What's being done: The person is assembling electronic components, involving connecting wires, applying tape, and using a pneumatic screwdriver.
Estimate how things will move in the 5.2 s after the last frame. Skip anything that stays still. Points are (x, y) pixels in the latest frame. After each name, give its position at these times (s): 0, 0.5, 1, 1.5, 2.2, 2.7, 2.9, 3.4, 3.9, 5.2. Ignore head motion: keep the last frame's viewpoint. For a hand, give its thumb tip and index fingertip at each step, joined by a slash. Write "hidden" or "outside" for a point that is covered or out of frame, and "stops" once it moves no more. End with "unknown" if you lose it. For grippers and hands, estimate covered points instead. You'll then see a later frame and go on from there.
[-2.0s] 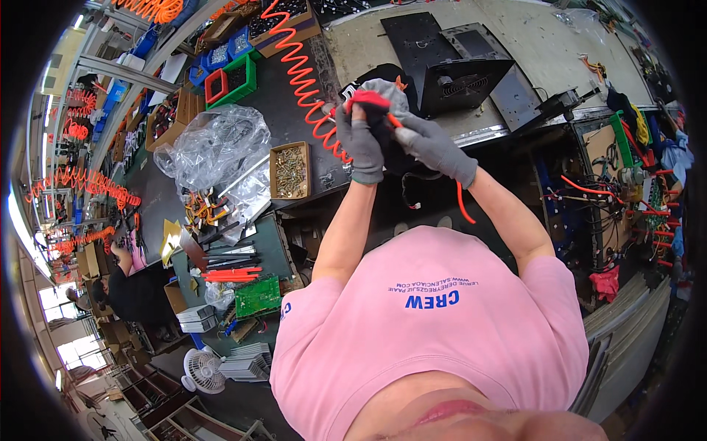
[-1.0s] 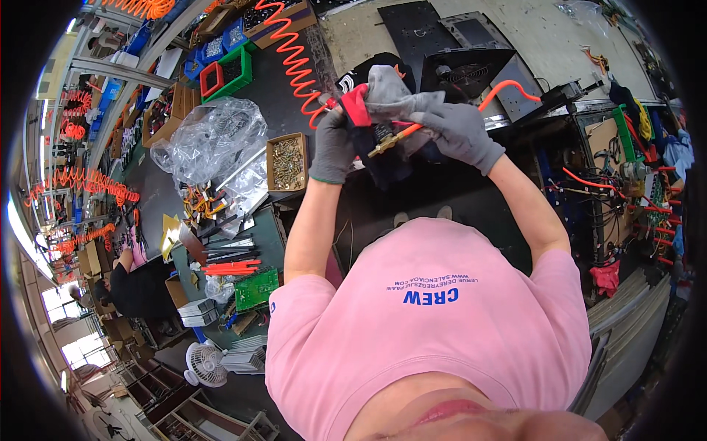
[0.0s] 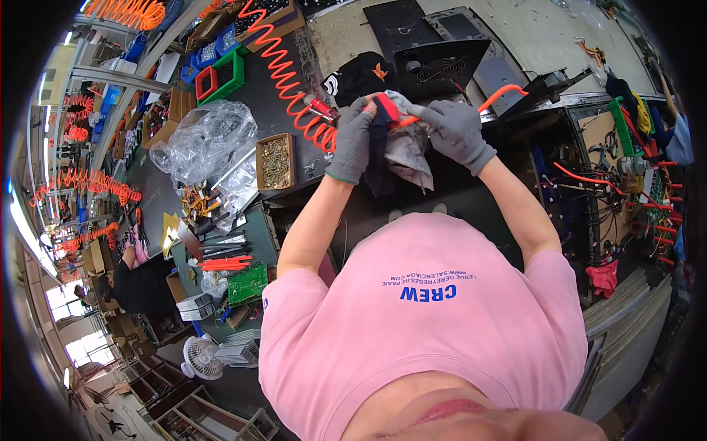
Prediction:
gray, red and navy rag: (395, 141) (417, 155) (291, 103) hidden hidden hidden hidden hidden hidden hidden
solenoid valve with brass fitting and orange hose: (429, 119) (449, 124) (440, 104) (420, 70) (573, 144) (608, 145) (622, 136) (640, 135) (636, 160) (638, 162)
brush with long red handle: hidden hidden hidden hidden hidden (648, 197) (649, 201) (651, 200) (662, 205) (662, 202)
left hand: (370, 103)/(381, 99) (413, 144)/(410, 123) (263, 114)/(249, 85) (272, 56)/(254, 47) (574, 142)/(580, 145) (613, 134)/(612, 146) (625, 131)/(623, 138) (642, 135)/(640, 138) (639, 163)/(636, 162) (640, 163)/(639, 163)
right hand: (426, 120)/(412, 108) (436, 128)/(429, 116) (450, 111)/(445, 102) (435, 78)/(441, 64) (562, 161)/(559, 153) (626, 192)/(628, 201) (644, 194)/(645, 205) (644, 186)/(641, 188) (653, 202)/(652, 200) (651, 196)/(651, 194)

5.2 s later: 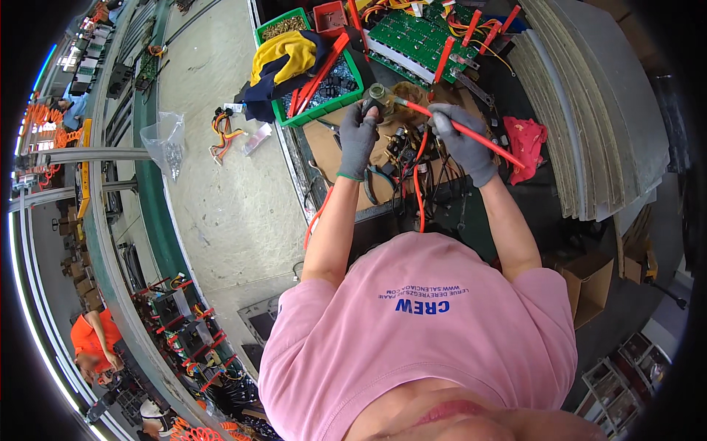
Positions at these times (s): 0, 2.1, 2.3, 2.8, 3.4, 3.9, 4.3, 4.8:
solenoid valve with brass fitting and orange hose: (371, 110) (374, 116) (368, 122) (358, 124) (354, 122) (365, 113) (366, 113) (360, 110)
brush with long red handle: (457, 128) (463, 108) (441, 66) (378, 74) (378, 72) (411, 68) (423, 69) (421, 62)
left hand: (373, 107)/(372, 102) (372, 124)/(369, 106) (373, 128)/(363, 113) (361, 130)/(352, 117) (359, 129)/(348, 116) (372, 118)/(363, 112) (373, 119)/(363, 113) (368, 114)/(358, 109)
right hand: (436, 117)/(431, 112) (438, 102)/(436, 99) (411, 71)/(417, 67) (363, 74)/(377, 73) (367, 82)/(383, 80) (407, 59)/(412, 65) (407, 67)/(423, 70) (406, 57)/(410, 69)

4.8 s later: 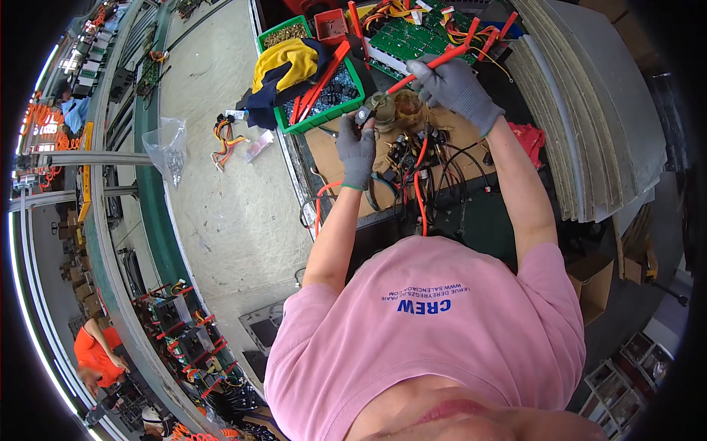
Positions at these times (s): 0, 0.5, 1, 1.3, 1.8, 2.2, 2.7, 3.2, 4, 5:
solenoid valve with brass fitting and orange hose: (362, 117) (362, 114) (361, 106) (362, 102) (360, 101) (359, 98) (360, 96) (356, 97) (357, 93) (362, 96)
brush with long red handle: (424, 69) (419, 68) (444, 91) (442, 96) (443, 103) (444, 103) (443, 103) (445, 104) stops
left hand: (371, 120)/(360, 116) (370, 117)/(357, 112) (367, 109)/(356, 104) (368, 106)/(356, 101) (367, 105)/(355, 99) (366, 101)/(355, 95) (365, 99)/(356, 87) (359, 98)/(354, 91) (359, 92)/(354, 81) (369, 101)/(362, 86)
right hand: (409, 64)/(412, 76) (397, 76)/(410, 81) (418, 91)/(421, 87) (419, 91)/(417, 92) (420, 95)/(418, 96) stops

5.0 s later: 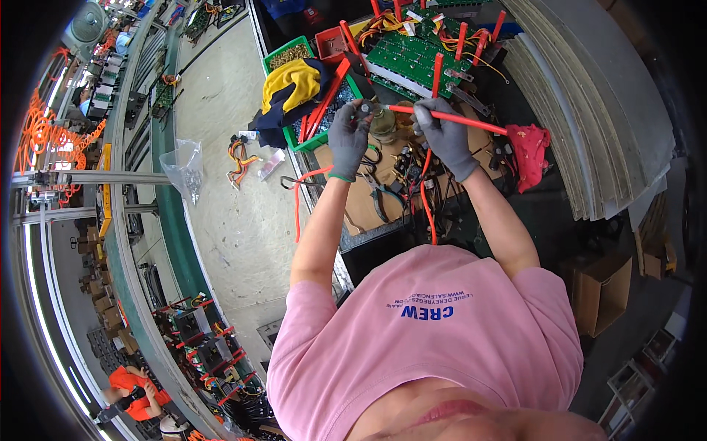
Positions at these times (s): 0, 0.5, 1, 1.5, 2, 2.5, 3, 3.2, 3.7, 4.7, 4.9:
solenoid valve with brass fitting and orange hose: (363, 111) (365, 123) (368, 122) (371, 122) (367, 122) (365, 126) (365, 118) (361, 115) (363, 117) stops
left hand: (371, 116)/(363, 102) (370, 129)/(371, 114) (372, 129)/(377, 116) (374, 128)/(379, 115) (371, 128)/(371, 115) (368, 129)/(363, 117) (371, 122)/(362, 112) (363, 116)/(358, 108) (367, 116)/(362, 110) stops
right hand: (419, 108)/(416, 109) (418, 112)/(417, 111) (416, 110)/(415, 109) (420, 112)/(419, 112) (423, 114)/(421, 114) (421, 114)/(420, 113) (431, 111)/(429, 112) (428, 114)/(428, 114) (425, 113)/(423, 114) (432, 117)/(429, 116) (426, 116)/(424, 115)

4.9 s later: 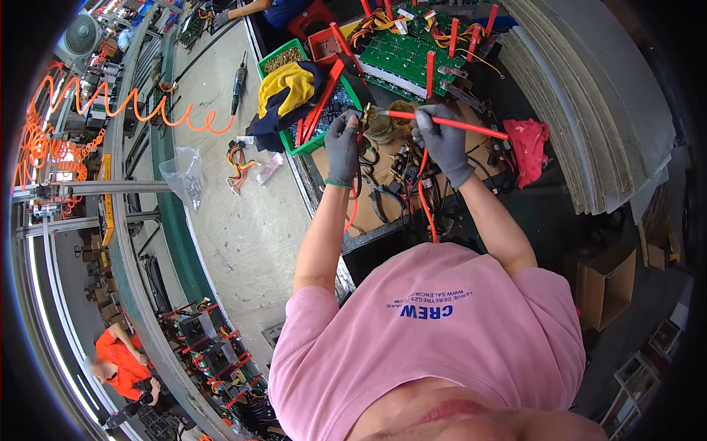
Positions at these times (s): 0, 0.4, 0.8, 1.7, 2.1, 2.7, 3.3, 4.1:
left hand: (353, 117)/(358, 116) (350, 117)/(353, 115) (356, 117)/(353, 113) (356, 116)/(353, 113) (360, 117)/(356, 112) (354, 120)/(368, 125) (353, 120)/(367, 127) (352, 120)/(363, 122)

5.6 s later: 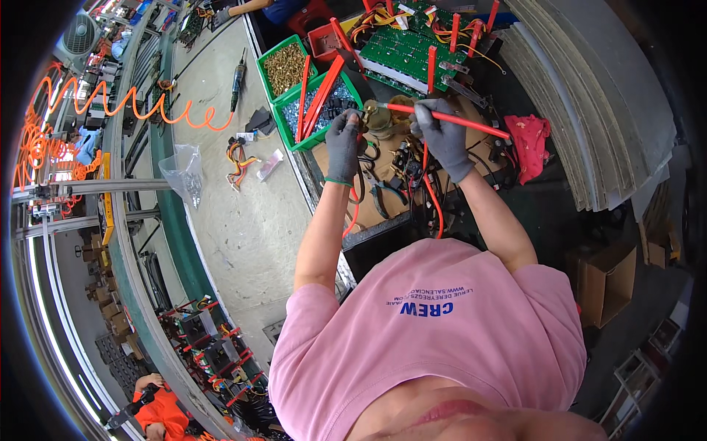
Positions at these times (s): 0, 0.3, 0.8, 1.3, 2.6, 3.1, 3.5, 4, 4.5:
left hand: (353, 113)/(356, 113) (352, 114)/(356, 113) (352, 113)/(355, 112) (363, 123)/(355, 114) (366, 126)/(361, 116) (369, 125)/(366, 115) stops

